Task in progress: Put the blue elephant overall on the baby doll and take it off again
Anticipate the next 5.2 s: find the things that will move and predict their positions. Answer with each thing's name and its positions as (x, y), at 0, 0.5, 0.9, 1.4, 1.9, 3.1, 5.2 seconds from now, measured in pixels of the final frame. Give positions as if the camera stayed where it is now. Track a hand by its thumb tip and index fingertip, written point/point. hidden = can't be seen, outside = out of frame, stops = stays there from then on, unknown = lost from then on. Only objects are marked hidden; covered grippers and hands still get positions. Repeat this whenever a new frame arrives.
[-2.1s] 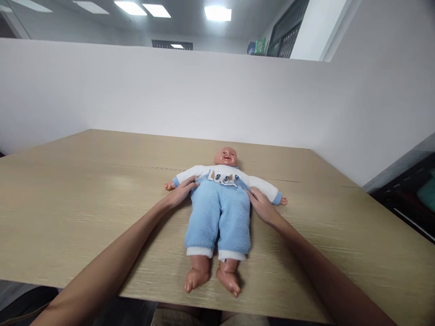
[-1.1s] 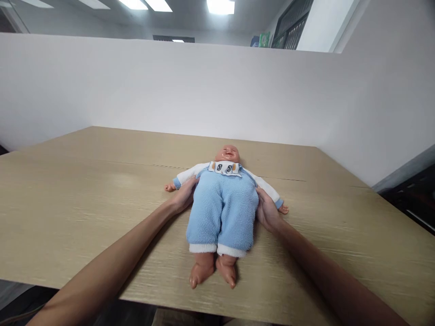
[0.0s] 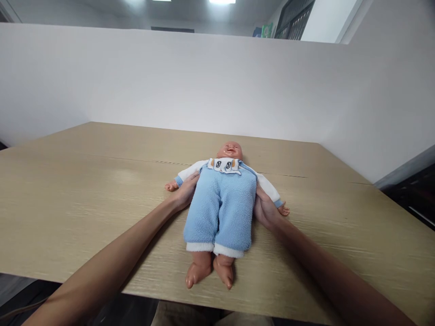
blue elephant overall: (221, 201) (223, 204) (224, 209) stops
left hand: (207, 173)/(212, 173) (204, 175)/(204, 179) (204, 172)/(203, 178) (206, 171)/(206, 175) (203, 169)/(206, 171) (202, 176)/(201, 173) unknown
right hand: (251, 184)/(246, 176) (253, 183)/(252, 179) (254, 182)/(254, 185) (255, 179)/(253, 182) (254, 183)/(254, 189) (210, 158)/(200, 152) (221, 162)/(220, 162)

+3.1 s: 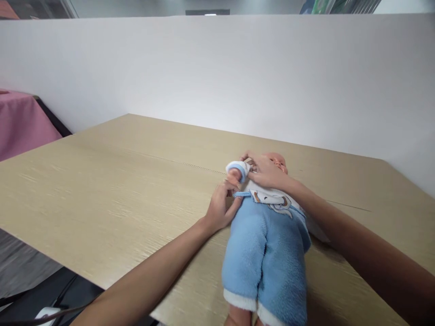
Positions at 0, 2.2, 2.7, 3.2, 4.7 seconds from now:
baby doll in a white top: (269, 213) (266, 209) (264, 208) (263, 206) (263, 211)
blue elephant overall: (266, 244) (263, 242) (262, 241) (261, 239) (260, 237)
right hand: (248, 173)/(237, 164) (264, 182)/(260, 179) (265, 182)/(258, 177) (263, 182)/(258, 181) (297, 197)/(295, 193)

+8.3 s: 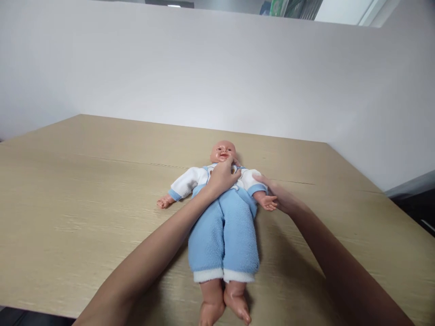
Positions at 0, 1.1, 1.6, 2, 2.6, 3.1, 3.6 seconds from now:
blue elephant overall: (224, 225) (222, 215) (221, 216) (220, 217) (224, 217) (222, 216) (224, 225)
left hand: (240, 171)/(240, 167) (201, 185)/(201, 186) (201, 185)/(202, 189) (201, 183)/(200, 188) (201, 183)/(199, 190) (200, 184)/(199, 188) (246, 185)/(247, 176)

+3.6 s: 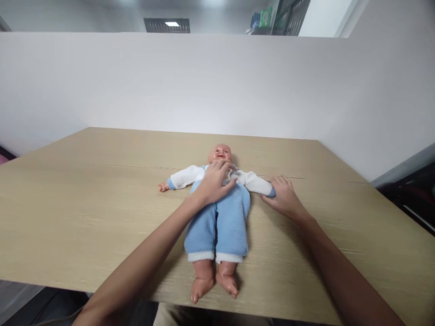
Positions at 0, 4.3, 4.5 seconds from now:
baby doll in a white top: (220, 192) hidden (210, 181)
blue elephant overall: (219, 216) hidden (203, 200)
right hand: (261, 194)/(263, 181) (239, 203)/(237, 204) (239, 202)/(238, 202)

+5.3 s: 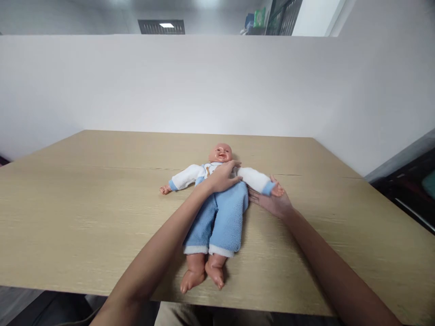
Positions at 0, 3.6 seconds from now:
baby doll in a white top: (220, 190) outside
blue elephant overall: (219, 214) outside
left hand: (242, 178)/(245, 166) outside
right hand: (271, 174)/(250, 177) outside

